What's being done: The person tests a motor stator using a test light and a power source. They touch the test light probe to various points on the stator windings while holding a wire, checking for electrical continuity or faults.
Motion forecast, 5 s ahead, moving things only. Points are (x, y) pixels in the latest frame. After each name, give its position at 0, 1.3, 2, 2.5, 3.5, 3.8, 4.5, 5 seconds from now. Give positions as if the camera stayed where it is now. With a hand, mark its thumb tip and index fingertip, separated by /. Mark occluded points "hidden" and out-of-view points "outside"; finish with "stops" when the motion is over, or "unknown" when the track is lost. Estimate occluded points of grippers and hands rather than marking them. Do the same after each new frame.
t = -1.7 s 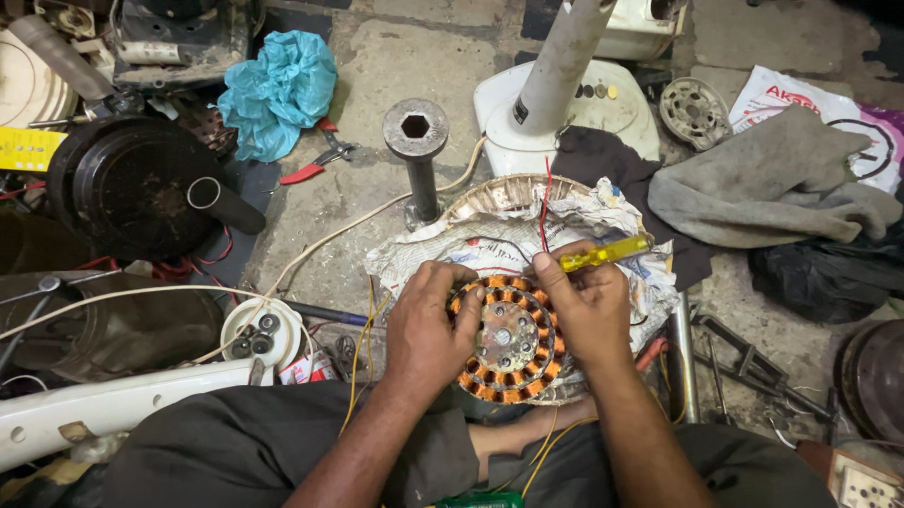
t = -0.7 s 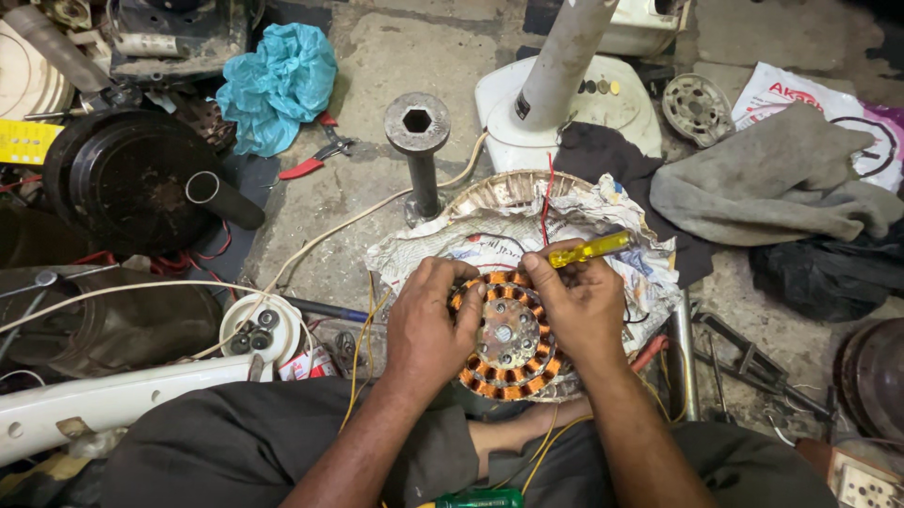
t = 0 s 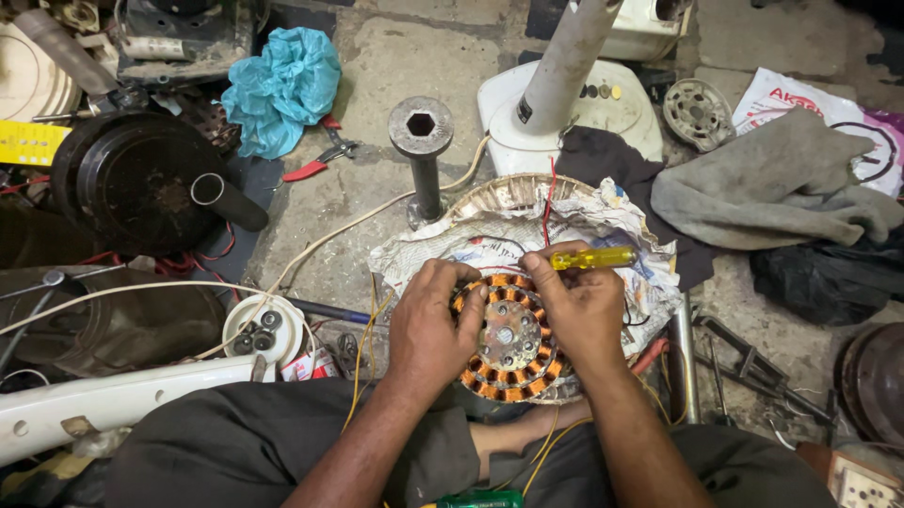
round motor stator with copper windings: (506, 336) (511, 335) (510, 335) (505, 335) (499, 333) (487, 322) stops
yellow tester screwdriver: (579, 260) (527, 241) (542, 236) (568, 206) (614, 259) (598, 261) (608, 271) (597, 291)
left hand: (478, 292)/(470, 279) (484, 291)/(476, 275) (485, 292)/(474, 277) (477, 306)/(459, 265) (493, 408)/(475, 275) (474, 394)/(473, 269) (499, 387)/(463, 264) (499, 389)/(467, 268)
right hand: (532, 261)/(536, 262) (514, 271)/(515, 253) (522, 264)/(519, 253) (542, 234)/(539, 230) (593, 273)/(574, 281) (588, 272)/(568, 274) (551, 271)/(558, 266) (539, 279)/(549, 280)

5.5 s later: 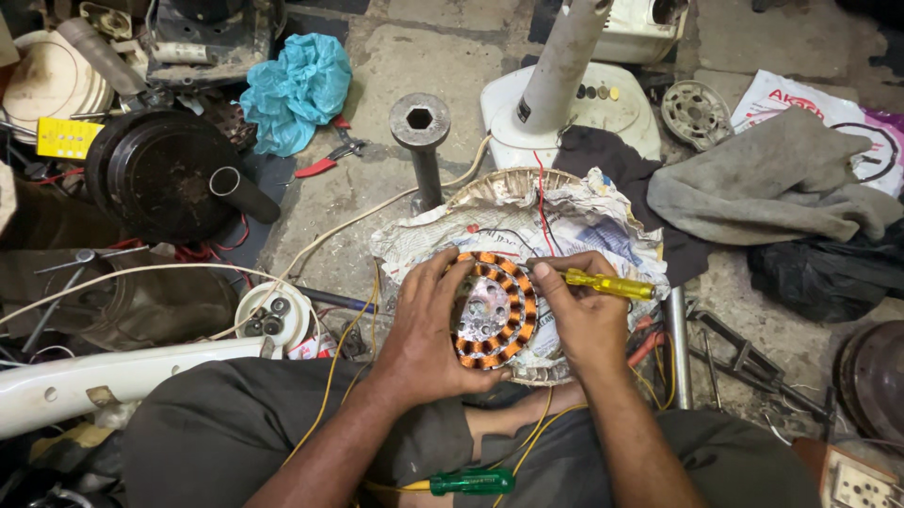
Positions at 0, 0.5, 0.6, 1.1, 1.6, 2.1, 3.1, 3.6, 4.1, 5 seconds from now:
yellow tester screwdriver: (596, 282) (599, 285) (596, 287) (593, 285) (598, 285) (598, 284) (554, 243) (545, 241) (873, 346) hidden
left hand: (496, 375)/(467, 258) (498, 376)/(467, 259) (497, 375)/(468, 258) (498, 375)/(467, 257) (498, 377)/(467, 257) (499, 376)/(466, 259) (505, 374)/(476, 261) (500, 368)/(472, 259) (442, 379)/(428, 336) (472, 417)/(455, 406)
right hand: (538, 269)/(547, 268) (541, 274)/(549, 271) (540, 274)/(548, 270) (538, 274)/(547, 271) (542, 273)/(550, 270) (543, 273)/(552, 270) (536, 255)/(539, 253) (529, 262)/(539, 256) (838, 382)/(807, 372) outside

